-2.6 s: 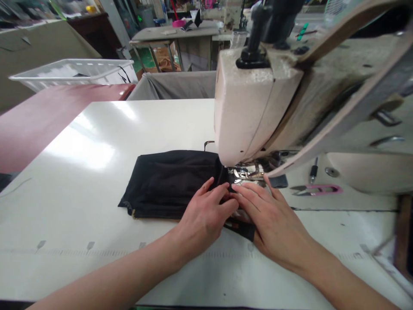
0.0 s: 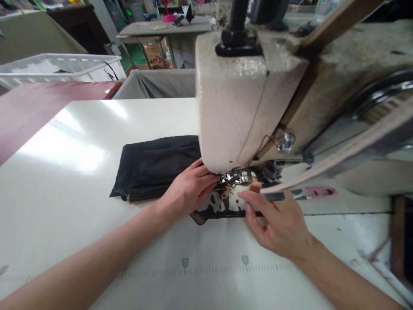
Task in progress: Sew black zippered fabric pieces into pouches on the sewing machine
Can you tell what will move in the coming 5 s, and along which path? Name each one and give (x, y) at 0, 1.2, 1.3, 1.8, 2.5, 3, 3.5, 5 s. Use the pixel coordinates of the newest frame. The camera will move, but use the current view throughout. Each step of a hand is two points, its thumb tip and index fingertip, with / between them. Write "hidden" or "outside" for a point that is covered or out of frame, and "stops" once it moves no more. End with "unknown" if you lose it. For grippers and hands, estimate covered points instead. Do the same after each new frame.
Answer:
black zippered fabric pouch: (163, 167) (164, 164) (164, 165) (144, 241) (161, 272) (148, 260) (110, 279) outside
left hand: (216, 181)/(222, 185) (201, 153)/(204, 147) (207, 158)/(206, 152) (168, 250)/(191, 227) (166, 268)/(165, 260) (113, 264)/(121, 284) (44, 252)/(72, 250) (57, 256)/(71, 271)
right hand: (248, 205)/(239, 195) (255, 203)/(245, 202) (256, 202)/(245, 202) (180, 260)/(173, 253) (173, 290)/(175, 294) (186, 259)/(189, 270) (199, 249)/(196, 250) (143, 256)/(142, 258)

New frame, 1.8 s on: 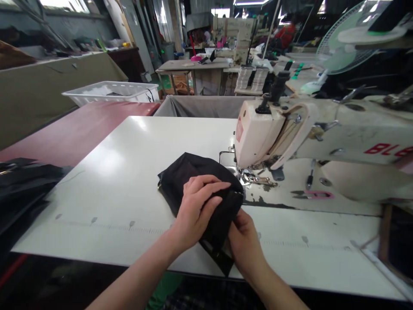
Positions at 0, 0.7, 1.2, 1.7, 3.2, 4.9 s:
black zippered fabric pouch: (201, 196) (219, 202) (213, 195) (202, 195) (186, 213) (216, 184)
left hand: (219, 198)/(230, 189) (223, 199)/(220, 197) (202, 191)/(206, 199) (179, 179)/(182, 184) (180, 183)/(180, 194) unknown
right hand: (221, 212)/(214, 210) (227, 209)/(227, 213) (230, 202)/(232, 205) (240, 190)/(241, 186) (208, 196)/(205, 200) (251, 211)/(237, 199)

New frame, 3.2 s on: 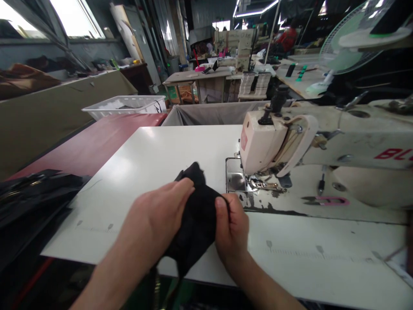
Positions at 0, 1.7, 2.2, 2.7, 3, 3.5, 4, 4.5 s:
black zippered fabric pouch: (196, 220) (223, 190) (222, 178) (218, 167) (211, 167) (182, 197) (225, 200) (240, 214)
right hand: (216, 204)/(213, 207) (259, 218)/(245, 205) (258, 212)/(246, 193) (256, 211)/(245, 193) (257, 212)/(245, 195) (217, 203)/(214, 194) (251, 197)/(237, 197) (239, 222)/(231, 215)

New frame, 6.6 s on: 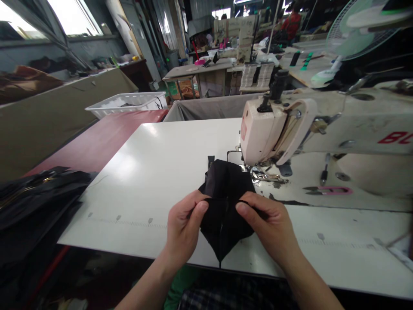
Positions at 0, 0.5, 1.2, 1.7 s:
black zippered fabric pouch: (226, 207) (226, 208) (171, 210) (209, 208)
left hand: (203, 200)/(211, 211) (204, 205)/(199, 222) (200, 175)/(189, 185) (242, 180)/(240, 180)
right hand: (237, 204)/(235, 212) (239, 202)/(235, 210) (204, 206)/(202, 210) (248, 216)/(238, 203)

